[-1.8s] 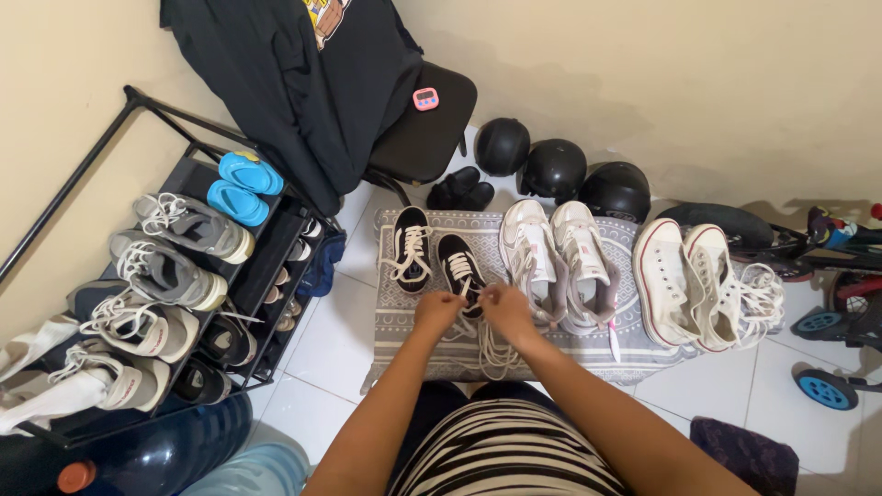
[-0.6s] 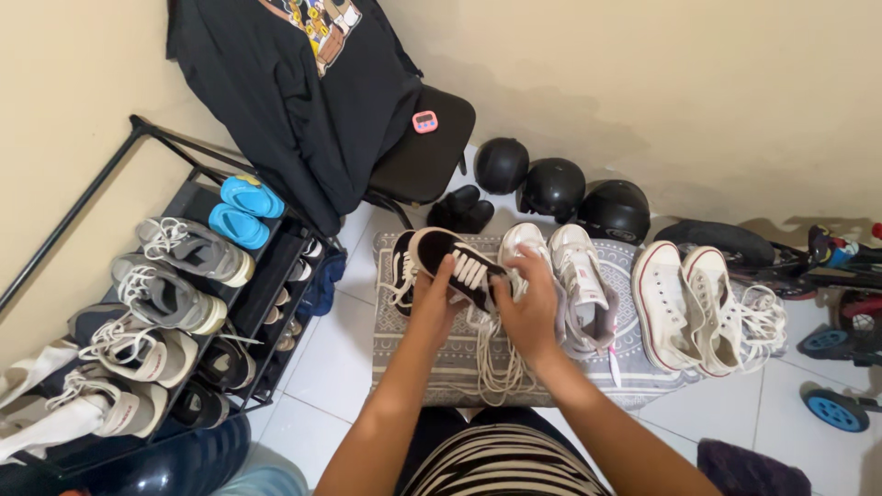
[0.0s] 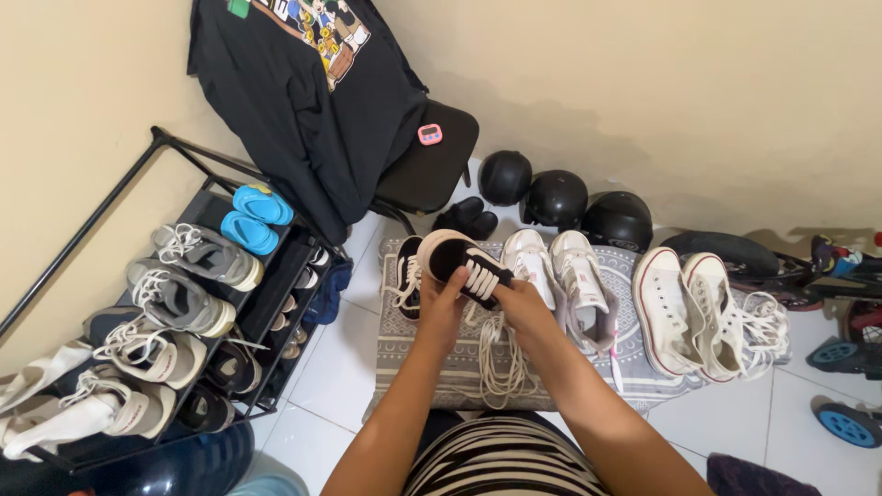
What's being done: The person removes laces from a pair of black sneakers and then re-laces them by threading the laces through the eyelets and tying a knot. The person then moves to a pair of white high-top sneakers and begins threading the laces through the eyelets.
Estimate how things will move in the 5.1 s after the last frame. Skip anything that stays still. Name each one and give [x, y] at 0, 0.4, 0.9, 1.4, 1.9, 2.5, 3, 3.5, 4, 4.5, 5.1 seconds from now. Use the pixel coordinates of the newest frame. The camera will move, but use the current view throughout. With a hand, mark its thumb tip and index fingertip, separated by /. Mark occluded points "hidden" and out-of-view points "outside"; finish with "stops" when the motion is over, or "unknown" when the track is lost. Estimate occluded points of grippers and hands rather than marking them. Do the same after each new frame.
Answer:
small black sneaker: [464, 267] [457, 267] [467, 271] [466, 276] [459, 260] [454, 276] [464, 316] [464, 301] stops
white shoelace of the black sneaker: [480, 280] [468, 272] [478, 276] [479, 281] [476, 263] [467, 278] [477, 318] [485, 311] [468, 310] [478, 314] [469, 307]
left hand: [462, 270]/[454, 250] [443, 262]/[438, 252] [445, 254]/[442, 250] [439, 257]/[441, 253] [452, 260]/[450, 240] [445, 259]/[444, 262] [457, 299]/[451, 298] [480, 290]/[480, 292] [449, 318]/[448, 319] [470, 315]/[470, 320] [457, 310]/[454, 313]
right hand: [487, 281]/[480, 282] [486, 278]/[485, 277] [498, 284]/[504, 283] [507, 284]/[501, 284] [509, 276]/[499, 283] [493, 301]/[500, 296] [502, 334]/[503, 334] [504, 308]/[498, 315] [505, 305]/[500, 311] [498, 315]/[495, 320] [484, 315]/[489, 307]

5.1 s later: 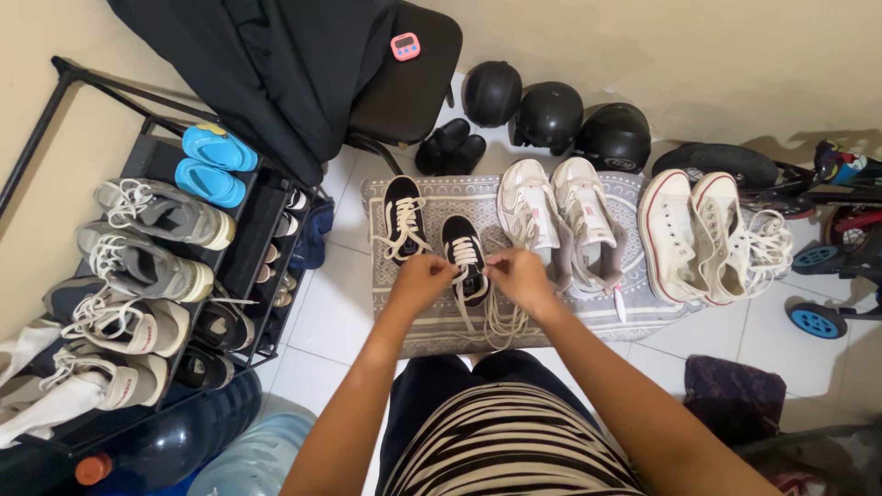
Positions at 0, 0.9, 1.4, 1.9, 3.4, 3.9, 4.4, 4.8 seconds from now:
small black sneaker: [464, 259] [457, 257] [452, 251] [453, 252] [452, 264] [473, 303] stops
white shoelace of the black sneaker: [467, 265] [467, 263] [462, 261] [459, 259] [463, 261] [461, 257] [477, 258] [485, 251]
left hand: [455, 270]/[451, 273] [469, 269]/[463, 271] [468, 270]/[461, 275] [472, 269]/[465, 271] [465, 290]/[433, 286] [471, 275]/[463, 279] [484, 256]/[484, 269] [457, 262]/[464, 274]
right hand: [484, 272]/[488, 263] [482, 269]/[480, 268] [478, 267]/[474, 271] [482, 257]/[482, 260] [500, 268]/[493, 261] [470, 288]/[460, 273] [486, 251]/[475, 243] [525, 224]/[520, 218]

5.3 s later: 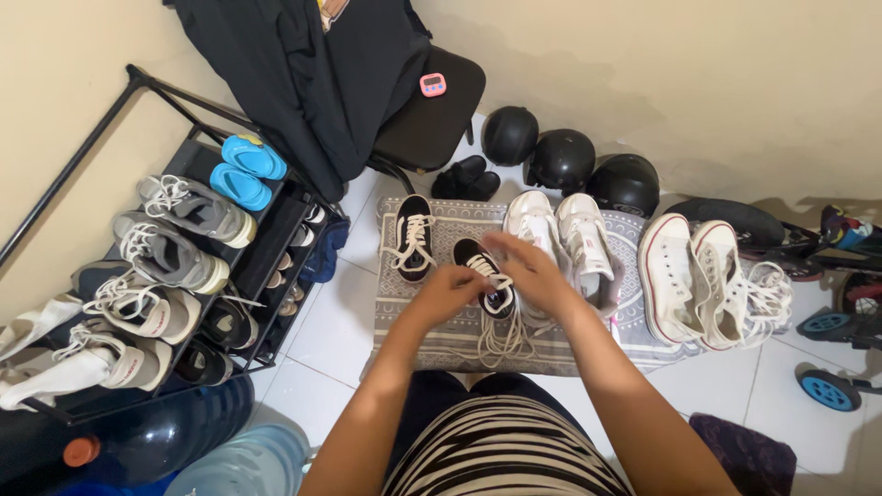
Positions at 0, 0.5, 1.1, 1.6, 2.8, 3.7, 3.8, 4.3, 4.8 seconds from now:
small black sneaker: [482, 276] [482, 276] [480, 256] [469, 243] [468, 258] [464, 264] stops
white shoelace of the black sneaker: [491, 276] [490, 278] [480, 268] [470, 262] [458, 274] [467, 272] [467, 273] [454, 282] [471, 268]
left hand: [487, 283]/[493, 289] [495, 290]/[497, 303] [479, 283]/[472, 285] [460, 277]/[458, 274] [404, 266]/[412, 262] [456, 280]/[453, 280] [452, 285]/[453, 288] [392, 282]/[406, 286] [460, 281]/[455, 278]
right hand: [509, 267]/[493, 241] [505, 292]/[502, 292] [489, 278]/[487, 281] [471, 272]/[470, 277] [468, 277]/[470, 278] [487, 285]/[485, 265] [483, 288]/[480, 264] [483, 292]/[494, 272] [479, 286]/[486, 273]

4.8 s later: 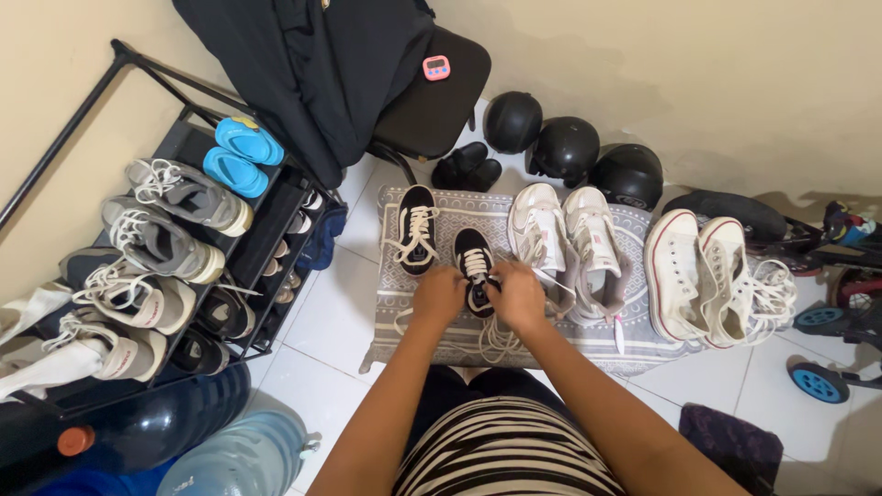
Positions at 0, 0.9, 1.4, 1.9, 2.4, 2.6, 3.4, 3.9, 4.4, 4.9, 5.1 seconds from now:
white shoelace of the black sneaker: [477, 269] [483, 265] [503, 228] [494, 218] [493, 231] [494, 231] [490, 232] [483, 235] [484, 231] [494, 242] [497, 248]
left hand: [464, 282]/[459, 278] [480, 252]/[477, 267] [517, 228]/[513, 231] [479, 216]/[492, 219] [495, 231]/[498, 221] [502, 237]/[505, 232] [499, 241]/[501, 234] [483, 239]/[487, 234] [485, 238]/[493, 232] [491, 238]/[496, 236] [496, 241]/[499, 238]
right hand: [486, 288]/[493, 274] [500, 255]/[511, 267] [524, 185]/[510, 208] [527, 212]/[530, 189] [496, 245]/[497, 217] [500, 243]/[483, 226] [507, 234]/[507, 226] [496, 258]/[507, 252] [496, 240]/[496, 234] [512, 229]/[505, 239] [508, 228]/[494, 242]

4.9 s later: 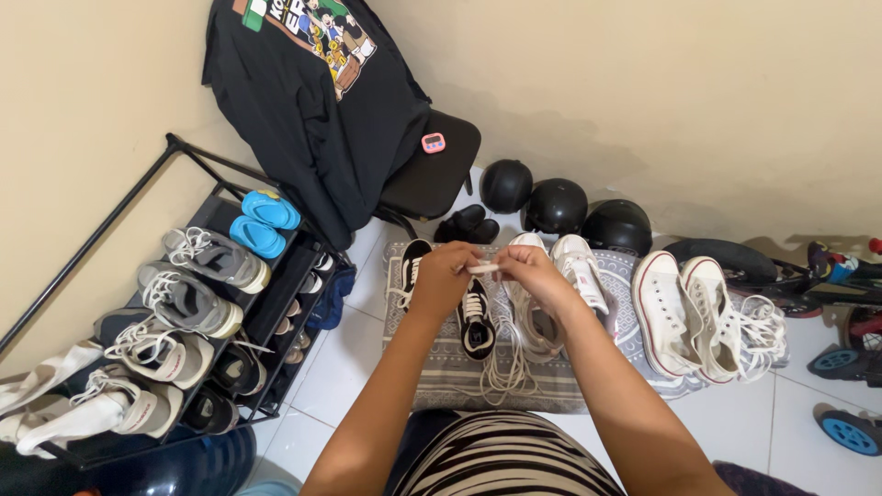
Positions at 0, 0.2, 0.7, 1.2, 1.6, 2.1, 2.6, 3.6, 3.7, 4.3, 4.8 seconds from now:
white shoelace of the black sneaker: [480, 271] [483, 277] [475, 267] [473, 306] [473, 307] [472, 306] [467, 297] stops
left hand: [475, 266]/[478, 264] [479, 268]/[480, 265] [447, 269]/[449, 256] [417, 311]/[385, 299] [471, 323]/[450, 298] [441, 304]/[446, 317] [470, 301]/[474, 304] [465, 300]/[472, 307] [462, 300]/[470, 305] [463, 296]/[470, 303] [466, 306]/[463, 293]
right hand: [497, 261]/[492, 271] [494, 261]/[483, 275] [526, 249]/[520, 253] [542, 282]/[550, 279] [485, 315]/[483, 297] [510, 290]/[503, 304] [470, 299]/[463, 294] [478, 306]/[481, 300] [481, 298]/[484, 291] [475, 312]/[474, 309] [474, 311]/[473, 309]

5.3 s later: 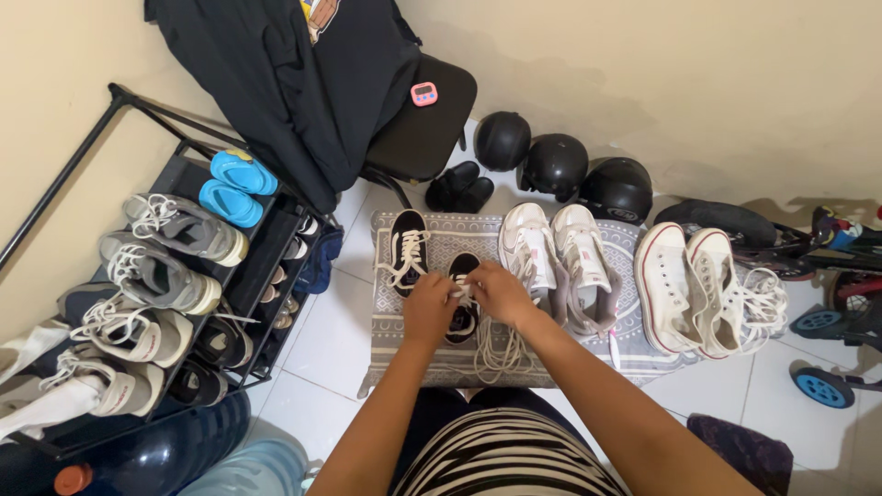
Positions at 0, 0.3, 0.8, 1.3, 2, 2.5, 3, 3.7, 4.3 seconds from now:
small black sneaker: [462, 298] [462, 298] [462, 298] [462, 298] [442, 252] [460, 253] stops
white shoelace of the black sneaker: [462, 289] [460, 298] [461, 303] [465, 295] [445, 255] [460, 251] stops
left hand: [460, 296]/[455, 291] [445, 314]/[437, 310] [431, 324]/[422, 308] [451, 334]/[450, 310] [445, 298]/[447, 272] [490, 291]/[491, 281] [595, 314]/[597, 303] [681, 333]/[681, 323] [690, 321]/[689, 313]
right hand: [475, 288]/[468, 284] [489, 285]/[484, 280] [493, 284]/[490, 259] [478, 306]/[482, 302] [464, 272]/[463, 263] [557, 286]/[562, 272] [629, 319]/[634, 304] [727, 344]/[726, 330] [710, 299]/[711, 301]

